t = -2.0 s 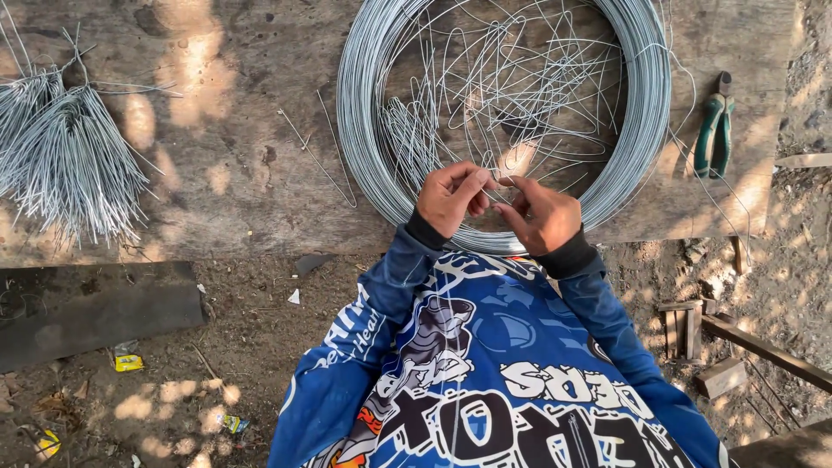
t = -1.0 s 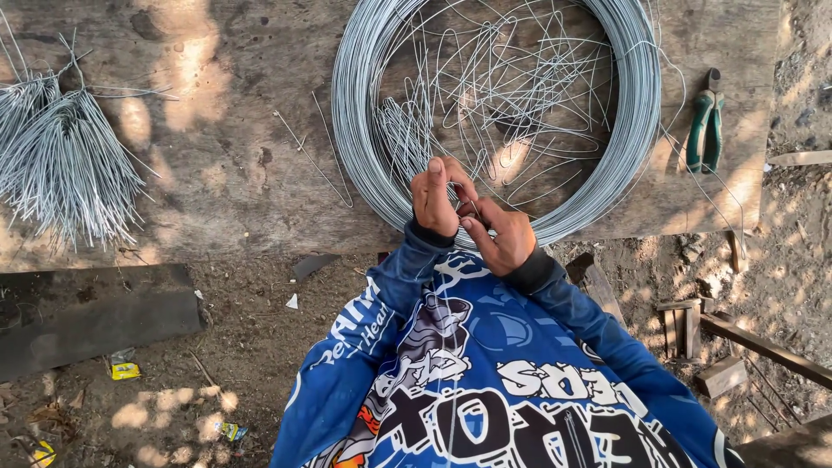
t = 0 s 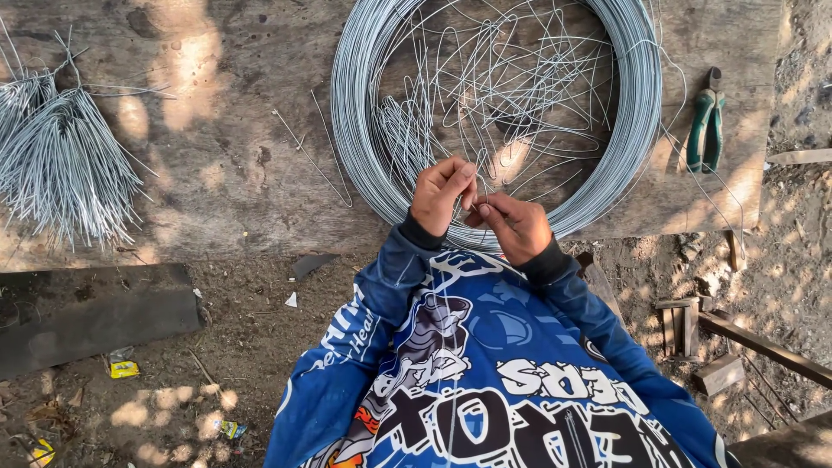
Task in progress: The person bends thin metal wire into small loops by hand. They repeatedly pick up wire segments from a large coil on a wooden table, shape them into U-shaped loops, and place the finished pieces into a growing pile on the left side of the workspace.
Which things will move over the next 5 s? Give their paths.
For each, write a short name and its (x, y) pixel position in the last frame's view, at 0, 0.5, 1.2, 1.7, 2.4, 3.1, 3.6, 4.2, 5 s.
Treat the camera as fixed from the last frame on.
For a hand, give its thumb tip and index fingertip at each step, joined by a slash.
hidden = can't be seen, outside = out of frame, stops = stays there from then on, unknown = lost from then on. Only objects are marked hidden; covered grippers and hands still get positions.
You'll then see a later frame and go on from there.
thin silver wire segment: (476, 199) (486, 186) (490, 204) (507, 215) (522, 194) (525, 196) (522, 197) (522, 187) (534, 194)
left hand: (473, 168)/(474, 189) (474, 161)/(488, 189) (488, 183)/(453, 204) (490, 216)/(483, 227) (506, 197)/(514, 218) (508, 198)/(526, 228) (513, 195)/(523, 236) (506, 190)/(523, 225) (513, 191)/(516, 233)
right hand: (475, 207)/(466, 206) (485, 203)/(482, 194) (491, 220)/(493, 239) (509, 215)/(514, 227) (537, 181)/(524, 183) (537, 179)/(531, 190) (533, 184)/(528, 188) (545, 171)/(517, 178) (553, 179)/(529, 189)

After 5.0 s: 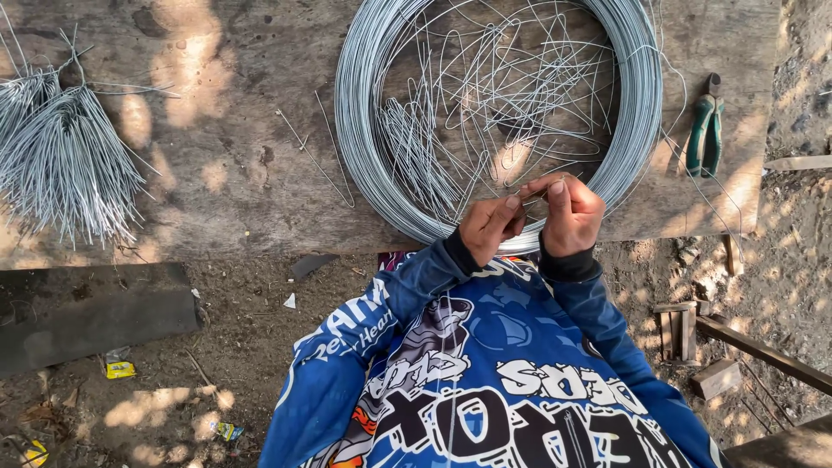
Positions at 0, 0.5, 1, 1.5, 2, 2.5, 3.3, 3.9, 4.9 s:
thin silver wire segment: (534, 196) (547, 208) (559, 243) (567, 253) (564, 249) (564, 238) (520, 185) (471, 186) (453, 205)
left hand: (514, 193)/(516, 235) (523, 211)/(530, 254) (542, 262)/(542, 279) (550, 270)/(551, 283) (550, 264)/(551, 280) (547, 254)/(555, 276) (483, 185)/(488, 191) (431, 142)/(456, 149) (440, 136)/(454, 170)
right hand: (553, 182)/(529, 191) (596, 181)/(563, 186) (614, 203)/(585, 219) (622, 215)/(596, 238) (616, 213)/(592, 234) (620, 204)/(589, 220) (550, 181)/(554, 178) (488, 217)/(489, 219) (462, 243)/(478, 257)

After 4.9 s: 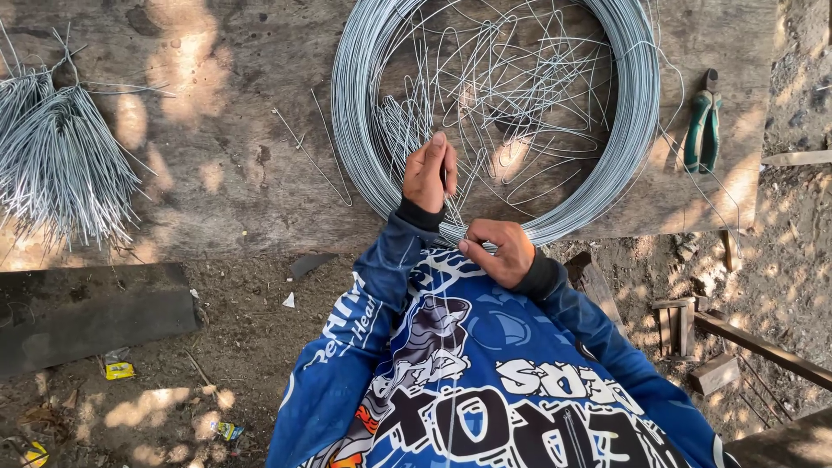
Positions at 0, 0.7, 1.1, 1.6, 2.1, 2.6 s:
thin silver wire segment: (451, 203) (455, 201) (455, 195) (453, 198) (463, 201) (469, 210)
left hand: (437, 134)/(452, 168) (424, 139)/(450, 169) (431, 127)/(456, 163) (425, 132)/(454, 165) (432, 134)/(456, 145) (467, 155)/(474, 183)

